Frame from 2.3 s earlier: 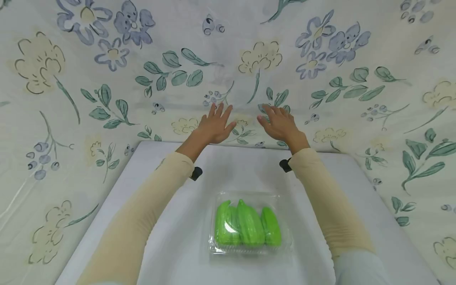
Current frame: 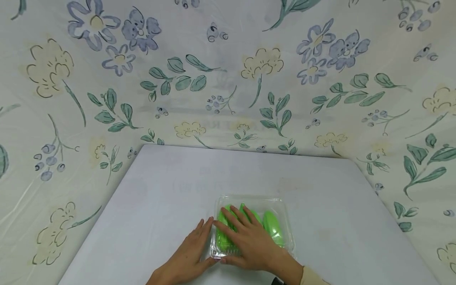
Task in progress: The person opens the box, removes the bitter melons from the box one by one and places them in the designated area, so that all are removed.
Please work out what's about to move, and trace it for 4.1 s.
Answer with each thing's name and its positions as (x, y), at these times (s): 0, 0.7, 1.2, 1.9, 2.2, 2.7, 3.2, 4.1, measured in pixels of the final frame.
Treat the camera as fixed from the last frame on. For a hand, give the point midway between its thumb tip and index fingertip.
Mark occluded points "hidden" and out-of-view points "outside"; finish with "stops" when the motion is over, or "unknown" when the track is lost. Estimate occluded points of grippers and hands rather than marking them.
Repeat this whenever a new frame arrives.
left hand: (211, 237) (211, 238) (212, 241) (212, 242) (214, 242) (215, 242) (215, 242) (196, 210)

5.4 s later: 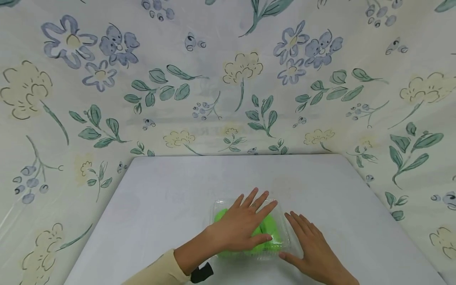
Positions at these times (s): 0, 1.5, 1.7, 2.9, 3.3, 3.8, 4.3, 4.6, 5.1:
left hand: (270, 219) (279, 238) (279, 237) (280, 236) (280, 236) (282, 235) (280, 240) stops

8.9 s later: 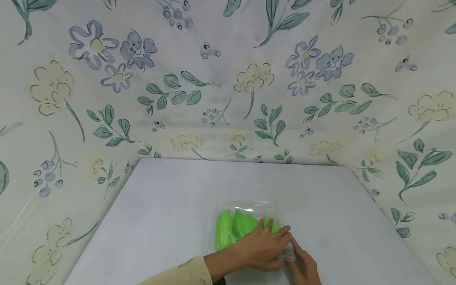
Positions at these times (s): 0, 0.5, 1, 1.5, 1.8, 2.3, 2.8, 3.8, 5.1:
clear plastic clamshell box: (251, 233) (250, 233) (250, 232) (248, 230) (244, 226) (242, 224) (241, 224) (239, 221) (238, 218)
left hand: (280, 248) (281, 247) (279, 248) (283, 248) (283, 240) (277, 242) (276, 241) (274, 232) (200, 192)
right hand: (283, 247) (282, 245) (282, 246) (281, 246) (279, 240) (276, 235) (273, 235) (272, 237) (266, 233)

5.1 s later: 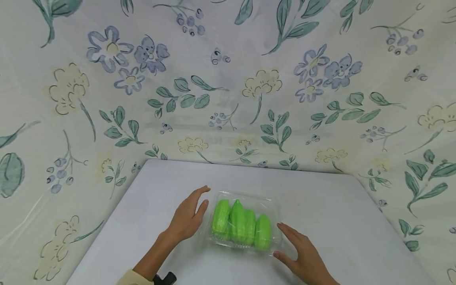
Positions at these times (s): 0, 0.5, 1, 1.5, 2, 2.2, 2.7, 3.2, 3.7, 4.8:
clear plastic clamshell box: (242, 223) (241, 222) (240, 223) (240, 221) (240, 219) (241, 218) (241, 214) (243, 210) (243, 209) (245, 207)
left hand: (205, 195) (203, 210) (202, 210) (201, 209) (199, 209) (198, 209) (201, 212) (205, 215) (207, 217) (208, 217)
right hand: (271, 239) (272, 239) (272, 244) (272, 237) (277, 222) (279, 213) (281, 191) (282, 185) (281, 180) (280, 159)

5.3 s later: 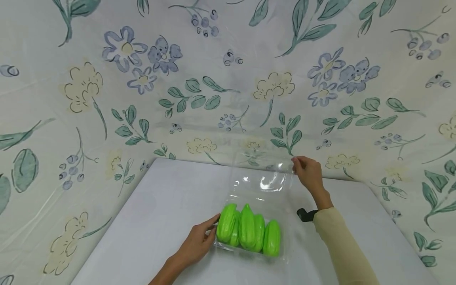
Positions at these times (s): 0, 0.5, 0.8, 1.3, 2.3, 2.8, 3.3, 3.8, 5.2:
clear plastic clamshell box: (254, 214) (255, 221) (256, 225) stops
right hand: (289, 160) (292, 170) (291, 178) (290, 188) (289, 180) (283, 172) (274, 179) (267, 195) (241, 227)

